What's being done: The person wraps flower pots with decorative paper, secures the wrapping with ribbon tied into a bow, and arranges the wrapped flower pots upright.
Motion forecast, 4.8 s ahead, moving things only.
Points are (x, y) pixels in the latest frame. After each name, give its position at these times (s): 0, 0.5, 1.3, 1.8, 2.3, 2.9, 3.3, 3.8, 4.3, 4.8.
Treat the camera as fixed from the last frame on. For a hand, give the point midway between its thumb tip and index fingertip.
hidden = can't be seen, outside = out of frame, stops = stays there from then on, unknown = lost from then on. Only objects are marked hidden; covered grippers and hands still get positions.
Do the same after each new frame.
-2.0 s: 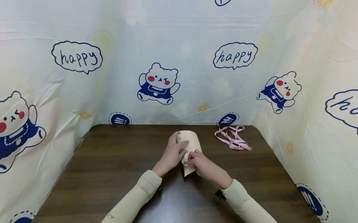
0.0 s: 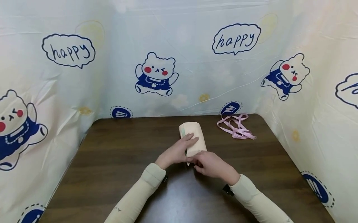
pink ribbon: (237, 128) (237, 128) (238, 126) (236, 128) (237, 129) (236, 128) (224, 130) (225, 122) (224, 125) (224, 125)
right hand: (188, 167) (203, 143) (219, 135) (237, 132) (243, 141) (238, 125) (213, 121) (185, 109) (189, 126) (192, 146)

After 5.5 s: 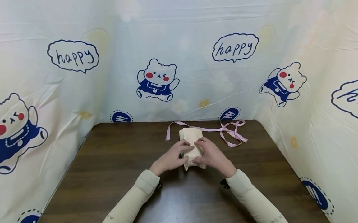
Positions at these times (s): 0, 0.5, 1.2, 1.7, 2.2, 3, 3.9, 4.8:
flower pot wrapped in peach paper: (192, 148) (191, 147) (190, 146) (189, 146) (189, 146) (190, 146) (193, 146) (194, 132)
pink ribbon: (225, 129) (225, 129) (224, 128) (219, 131) (207, 130) (175, 127) stops
left hand: (186, 153) (180, 145) (163, 130) (138, 131) unknown
right hand: (188, 154) (187, 153) (186, 154) (185, 154) (185, 154) (185, 152) (190, 150) (191, 137)

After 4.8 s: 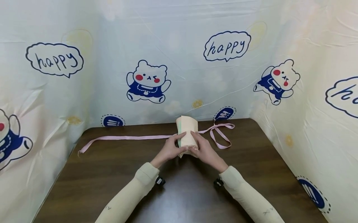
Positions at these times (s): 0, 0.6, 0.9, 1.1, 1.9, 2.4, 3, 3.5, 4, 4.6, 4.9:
flower pot wrapped in peach paper: (187, 134) (188, 126) (187, 127) (187, 129) (186, 144) (184, 158) (184, 145) (184, 146) (182, 147) stops
pink ribbon: (167, 137) (167, 137) (167, 137) (167, 137) (158, 146) (162, 155) (159, 149) (159, 149) (159, 149) (161, 148) (162, 147)
left hand: (181, 140) (181, 129) (181, 130) (180, 132) (178, 149) (177, 164) (177, 151) (176, 150) (158, 143) unknown
right hand: (185, 140) (184, 129) (184, 130) (183, 132) (181, 148) (179, 164) (180, 151) (178, 149) (177, 152) stops

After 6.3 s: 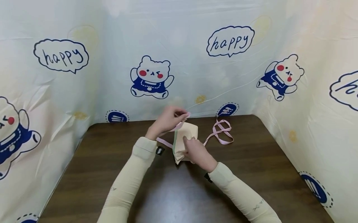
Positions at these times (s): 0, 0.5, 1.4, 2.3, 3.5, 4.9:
pink ribbon: (168, 144) (193, 131) (194, 132) (187, 132) (196, 132) (204, 140)
left hand: (184, 116) (206, 116) (175, 149) (181, 150) (179, 150) (182, 151)
right hand: (178, 146) (178, 147) (178, 146) (185, 134) (210, 130) (227, 145)

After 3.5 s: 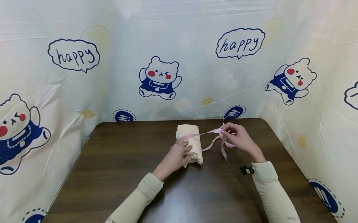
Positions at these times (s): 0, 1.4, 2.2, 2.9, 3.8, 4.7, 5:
pink ribbon: (202, 134) (211, 142) (213, 140) (213, 148) (213, 148) (197, 140) (196, 141)
right hand: (217, 132) (234, 148) (242, 141) (237, 146) (234, 126) (171, 121) (167, 117)

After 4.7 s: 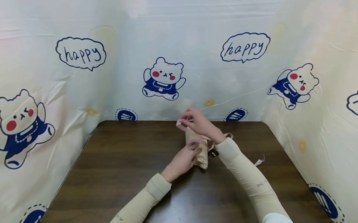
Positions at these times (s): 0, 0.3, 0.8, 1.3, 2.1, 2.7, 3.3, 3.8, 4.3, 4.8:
pink ribbon: (199, 141) (199, 141) (198, 140) (196, 141) (195, 139) (192, 136) (177, 135) (177, 139) (182, 137) (193, 139)
left hand: (193, 154) (193, 154) (193, 154) (189, 149) (177, 147) (157, 137) (110, 131) (123, 131) (171, 138) (189, 118)
right hand: (175, 121) (170, 117) (188, 133) (193, 151) (193, 154) stops

